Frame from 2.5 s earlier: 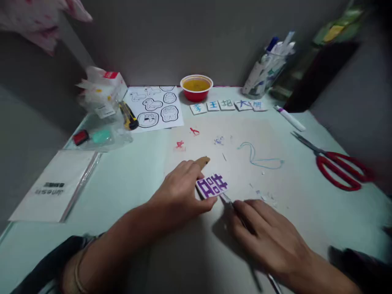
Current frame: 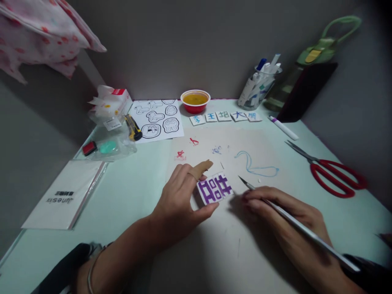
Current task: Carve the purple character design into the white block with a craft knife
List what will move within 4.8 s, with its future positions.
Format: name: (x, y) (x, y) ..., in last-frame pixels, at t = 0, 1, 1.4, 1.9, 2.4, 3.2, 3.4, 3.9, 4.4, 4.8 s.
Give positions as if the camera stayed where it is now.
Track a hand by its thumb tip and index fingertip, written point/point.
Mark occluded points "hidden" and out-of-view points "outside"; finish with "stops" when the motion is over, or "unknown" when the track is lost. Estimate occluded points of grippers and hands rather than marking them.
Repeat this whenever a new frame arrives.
white block with purple character: (214, 189) (228, 202) (223, 195) (230, 197) (223, 190) (208, 187) stops
silver craft knife: (294, 222) (279, 248) (315, 246) (305, 242) (298, 233) (252, 228) stops
left hand: (211, 195)/(211, 163) (225, 211)/(224, 173) (220, 204)/(218, 168) (224, 204)/(223, 171) (218, 198)/(218, 165) (206, 194)/(205, 165) stops
right hand: (251, 199)/(248, 203) (266, 228)/(245, 220) (272, 214)/(277, 215) (257, 211)/(262, 209) (260, 204)/(257, 203) (237, 216)/(230, 210) (237, 216)/(231, 210) (236, 215)/(228, 210) stops

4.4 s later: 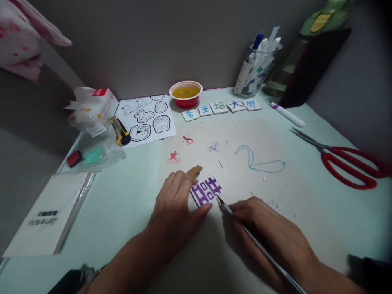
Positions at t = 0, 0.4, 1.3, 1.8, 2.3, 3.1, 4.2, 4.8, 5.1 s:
white block with purple character: (206, 191) (206, 191) (206, 191) (205, 191) (205, 193) (205, 192) (204, 195) (203, 198) (198, 202)
silver craft knife: (259, 246) (259, 245) (254, 247) (245, 248) (248, 250) (248, 249) (250, 255) (250, 260) (255, 269)
left hand: (204, 199)/(200, 170) (204, 198)/(200, 170) (206, 199)/(200, 171) (203, 198)/(199, 172) (202, 197)/(201, 173) (200, 200)/(197, 167) (200, 204)/(196, 169) (202, 206)/(195, 168) (198, 210)/(190, 171)
right hand: (241, 226)/(230, 224) (240, 228)/(228, 223) (240, 227)/(230, 233) (235, 234)/(228, 243) (236, 237)/(226, 242) (236, 231)/(231, 243) (233, 234)/(233, 248) (237, 244)/(230, 251) (246, 253)/(231, 252)

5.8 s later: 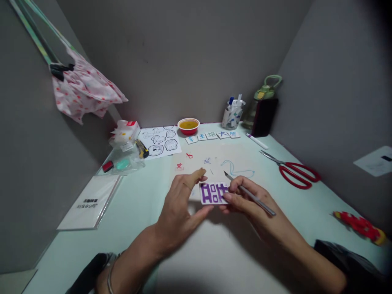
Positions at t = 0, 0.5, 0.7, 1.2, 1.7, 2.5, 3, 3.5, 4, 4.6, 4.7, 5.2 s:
white block with purple character: (214, 194) (205, 193) (206, 195) (205, 195) (205, 196) (206, 196) (209, 192) (206, 194) (209, 198) (209, 203) (210, 206) (204, 189)
silver craft knife: (249, 193) (244, 199) (244, 201) (238, 199) (234, 200) (238, 203) (245, 199) (246, 200) (247, 201) (248, 201) (248, 200) (254, 200)
left hand: (210, 205)/(206, 173) (212, 205)/(204, 173) (209, 204)/(206, 176) (208, 209)/(215, 190) (210, 205)/(218, 184) (204, 205)/(202, 172) (208, 210)/(211, 181) (195, 196)/(188, 169) (202, 197)/(189, 168) (206, 200)/(194, 172) (207, 200)/(196, 174) (204, 180)/(201, 167)
right hand: (224, 193)/(232, 193) (219, 196)/(227, 197) (218, 197)/(226, 199) (214, 197)/(223, 200) (211, 197)/(222, 202) (212, 198)/(223, 203) (218, 192)/(227, 197) (221, 194)/(227, 197) (219, 196)/(228, 197) (220, 196)/(231, 198) (219, 196)/(230, 198) (237, 189)/(225, 188)

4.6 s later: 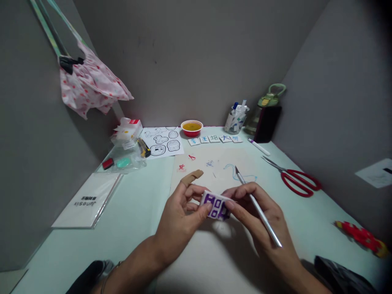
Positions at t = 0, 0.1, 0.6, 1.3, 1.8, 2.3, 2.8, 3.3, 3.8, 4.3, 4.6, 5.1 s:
white block with purple character: (216, 207) (216, 210) (208, 192) (206, 190) stops
silver craft knife: (257, 206) (257, 205) (261, 205) (238, 203) (234, 201) (231, 199) (233, 199) (236, 200) (239, 201) (242, 201) stops
left hand: (213, 204)/(200, 174) (214, 203)/(201, 176) (209, 183)/(206, 170) (210, 202)/(204, 171) (211, 200)/(204, 172) (209, 200)/(204, 172) (207, 198)/(205, 173) (201, 196)/(204, 172) stops
right hand: (228, 200)/(238, 203) (227, 199)/(237, 202) (244, 194)/(231, 191) (227, 202)/(223, 197) (226, 199)/(220, 195) (226, 201)/(219, 192) (225, 199)/(220, 200) unknown

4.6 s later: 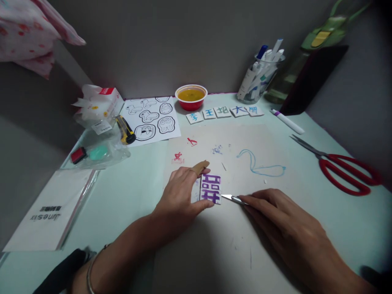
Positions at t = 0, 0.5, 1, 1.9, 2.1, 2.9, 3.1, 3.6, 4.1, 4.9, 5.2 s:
white block with purple character: (210, 189) (211, 189) (211, 189) (212, 189) (212, 189) (212, 189) (210, 188) (208, 188) (227, 225) (222, 221) (213, 222)
silver craft knife: (271, 212) (270, 212) (270, 211) (270, 209) (270, 209) (269, 208) (269, 206) (278, 207) (268, 224) (261, 217) (310, 232)
left hand: (208, 199)/(208, 164) (209, 198)/(209, 168) (210, 197)/(210, 169) (210, 198)/(210, 169) (210, 199)/(208, 169) (209, 200)/(208, 168) (212, 201)/(207, 168) (211, 197)/(210, 162) (224, 227)/(246, 211) (221, 224)/(221, 191) (215, 222)/(199, 184)
right hand: (257, 211)/(240, 199) (253, 211)/(238, 199) (252, 209)/(239, 198) (249, 206)/(238, 197) (249, 205)/(238, 197) (250, 204)/(239, 195) (253, 204)/(239, 194) (262, 204)/(249, 194) (238, 214)/(239, 224) (229, 208)/(244, 221) (273, 216)/(273, 220)

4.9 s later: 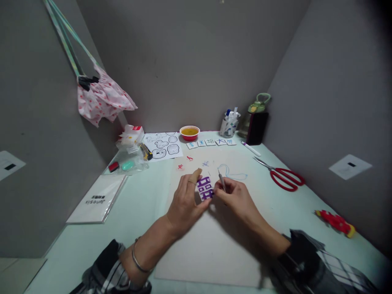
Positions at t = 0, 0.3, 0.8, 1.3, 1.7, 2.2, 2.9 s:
white block with purple character: (205, 188) (200, 184) (206, 188) (210, 191) (211, 191) (217, 185) (212, 191)
silver craft knife: (225, 189) (239, 186) (231, 194) (233, 193) (231, 195) (234, 189) (240, 184)
left hand: (207, 195)/(203, 169) (202, 192)/(194, 165) (210, 198)/(203, 171) (213, 204)/(201, 171) (214, 206)/(204, 172) (194, 188)/(192, 170) (184, 175)/(179, 163)
right hand: (210, 186)/(218, 193) (224, 180)/(229, 187) (216, 188)/(217, 195) (220, 188)/(223, 197) (218, 189)/(224, 198) (219, 181)/(226, 191) (229, 172)/(225, 172)

